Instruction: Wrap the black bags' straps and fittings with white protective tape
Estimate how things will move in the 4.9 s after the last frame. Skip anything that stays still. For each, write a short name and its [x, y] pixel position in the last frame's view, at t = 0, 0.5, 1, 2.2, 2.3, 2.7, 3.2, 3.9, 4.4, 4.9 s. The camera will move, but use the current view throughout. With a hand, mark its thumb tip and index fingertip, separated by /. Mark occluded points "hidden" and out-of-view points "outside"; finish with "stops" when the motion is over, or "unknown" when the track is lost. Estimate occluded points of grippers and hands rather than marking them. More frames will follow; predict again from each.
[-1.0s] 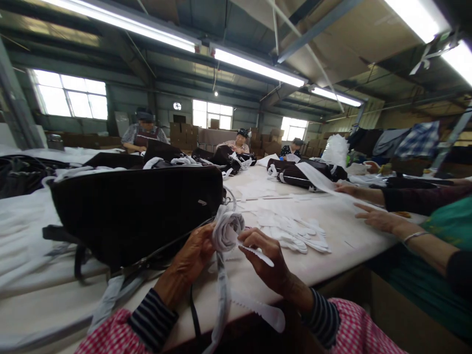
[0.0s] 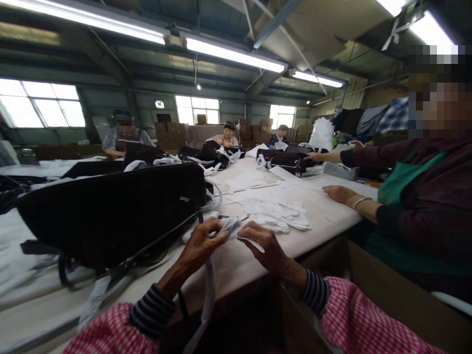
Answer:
coiled white-wrapped strap with metal clasps: [229, 230] [234, 238] [234, 242] [229, 245] [229, 244] [229, 246] [229, 245] [226, 245] [228, 242] [232, 242]
short white tape strip: [252, 243] [242, 239] [236, 235] [227, 233] [227, 234] [227, 231] [229, 234] [229, 235] [232, 237] [233, 239]
left hand: [231, 232]/[228, 239] [239, 251]/[240, 253] [233, 235]/[232, 240] [227, 226]/[224, 235] [226, 225]/[224, 234] [229, 232]/[227, 239] [229, 229]/[227, 240] [227, 222]/[225, 231] [227, 250]/[228, 245] [229, 245]/[230, 239]
right hand: [241, 238]/[238, 242] [241, 238]/[239, 243] [236, 229]/[240, 232] [231, 237]/[234, 239] [231, 237]/[234, 240] [227, 236]/[231, 239] [229, 237]/[232, 238] [239, 246]/[240, 253] [233, 240]/[234, 243] [232, 233]/[236, 239]

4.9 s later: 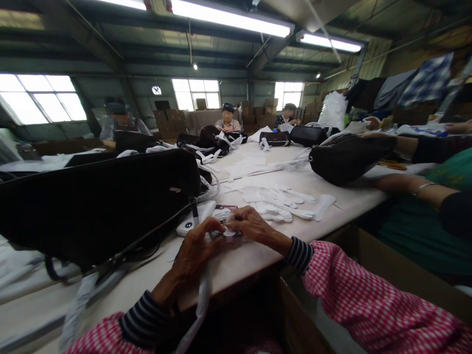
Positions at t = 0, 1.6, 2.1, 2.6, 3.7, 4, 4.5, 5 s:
coiled white-wrapped strap with metal clasps: [229, 234] [220, 234] [220, 234] [220, 234] [220, 234] [220, 234] [229, 255] [227, 248]
long white tape strip: hidden hidden hidden outside [210, 236] [198, 266] [218, 234] [214, 226]
left hand: [224, 238]/[226, 232] [97, 282]/[112, 280] outside outside [174, 257]/[178, 264] [191, 249]/[195, 250] [220, 265]/[223, 259] [220, 257]/[221, 248]

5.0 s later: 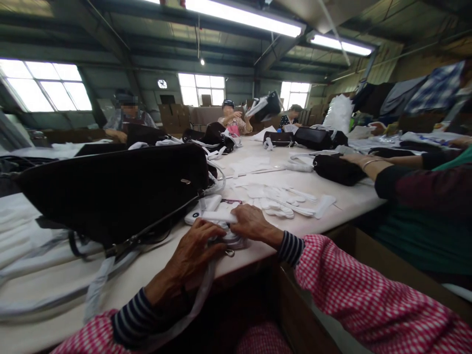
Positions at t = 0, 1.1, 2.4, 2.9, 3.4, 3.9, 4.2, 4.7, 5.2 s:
long white tape strip: [220, 216] [215, 218] [224, 218] [234, 199] [232, 220] [224, 215] [228, 222] [254, 229] [256, 226]
left hand: [226, 244]/[227, 237] [225, 241]/[227, 232] [228, 237]/[233, 220] [229, 239]/[227, 232] [230, 239]/[228, 231] [224, 220]/[227, 223] [221, 220]/[229, 221] [225, 221]/[225, 224] [225, 224]/[227, 229]
right hand: [234, 226]/[234, 222] [230, 223]/[229, 227] [236, 232]/[230, 226] [235, 203]/[242, 217] [236, 223]/[246, 224] [236, 223]/[238, 225] [235, 224]/[231, 222] [236, 225]/[233, 224] [234, 222]/[234, 221]

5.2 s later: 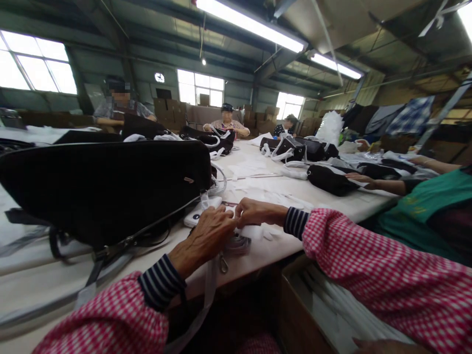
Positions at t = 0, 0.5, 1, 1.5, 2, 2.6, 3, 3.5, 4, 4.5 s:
long white tape strip: [261, 232] [251, 235] [247, 238] [224, 237] [224, 236] [235, 224] [232, 231] [228, 230] [229, 230] [230, 222]
left hand: [228, 228]/[229, 233] [228, 228]/[225, 233] [227, 229]/[227, 233] [232, 228]/[225, 233] [235, 232]/[222, 236] [229, 235]/[226, 232] [231, 236]/[227, 238] [231, 233]/[224, 244] [228, 236]/[223, 245] [224, 227]/[227, 234]
right hand: [239, 227]/[238, 226] [240, 231]/[239, 228] [237, 229]/[235, 229] [237, 233]/[235, 229] [238, 232]/[239, 232] [240, 230]/[231, 228] [240, 233]/[233, 234] [244, 228]/[239, 235] stops

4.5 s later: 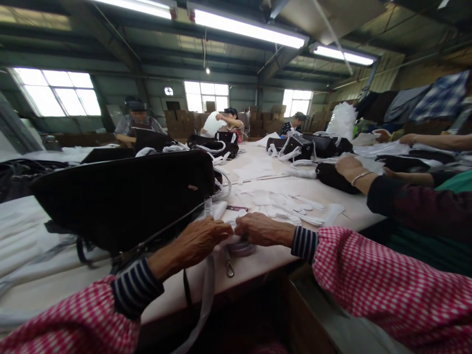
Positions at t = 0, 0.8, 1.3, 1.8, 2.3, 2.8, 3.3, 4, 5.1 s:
left hand: [226, 232]/[230, 239] [234, 231]/[239, 232] [238, 229]/[235, 230] [233, 225]/[234, 225] [228, 231]/[236, 229] [228, 229]/[237, 229] [228, 230]/[237, 232] [227, 232]/[235, 235] [230, 242]/[227, 239]
right hand: [247, 234]/[244, 241] [248, 233]/[241, 237] [248, 234]/[245, 239] [249, 234]/[246, 241] [249, 235]/[245, 241] [249, 234]/[249, 239] [248, 235]/[237, 238] [246, 234]/[238, 226] [237, 240]/[228, 237]

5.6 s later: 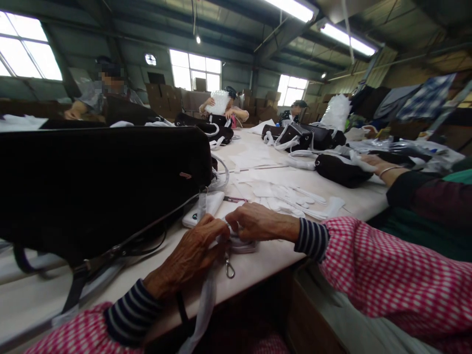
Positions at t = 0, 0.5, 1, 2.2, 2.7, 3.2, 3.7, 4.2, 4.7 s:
long white tape strip: [232, 235] [232, 234] hidden [234, 223] hidden hidden hidden hidden hidden
left hand: [229, 241]/[226, 245] [230, 242]/[227, 241] [229, 242]/[231, 245] [227, 240]/[236, 240] [225, 240]/[233, 243] [228, 239]/[230, 243] [228, 240]/[229, 243] [227, 239]/[230, 242] [227, 241]/[232, 240]
right hand: [245, 234]/[235, 234] [241, 237]/[233, 231] [238, 236]/[239, 236] [247, 222]/[243, 223] [241, 229]/[236, 237] [241, 229]/[236, 235] [239, 230]/[236, 236] [243, 231]/[238, 240] [239, 229]/[235, 235]

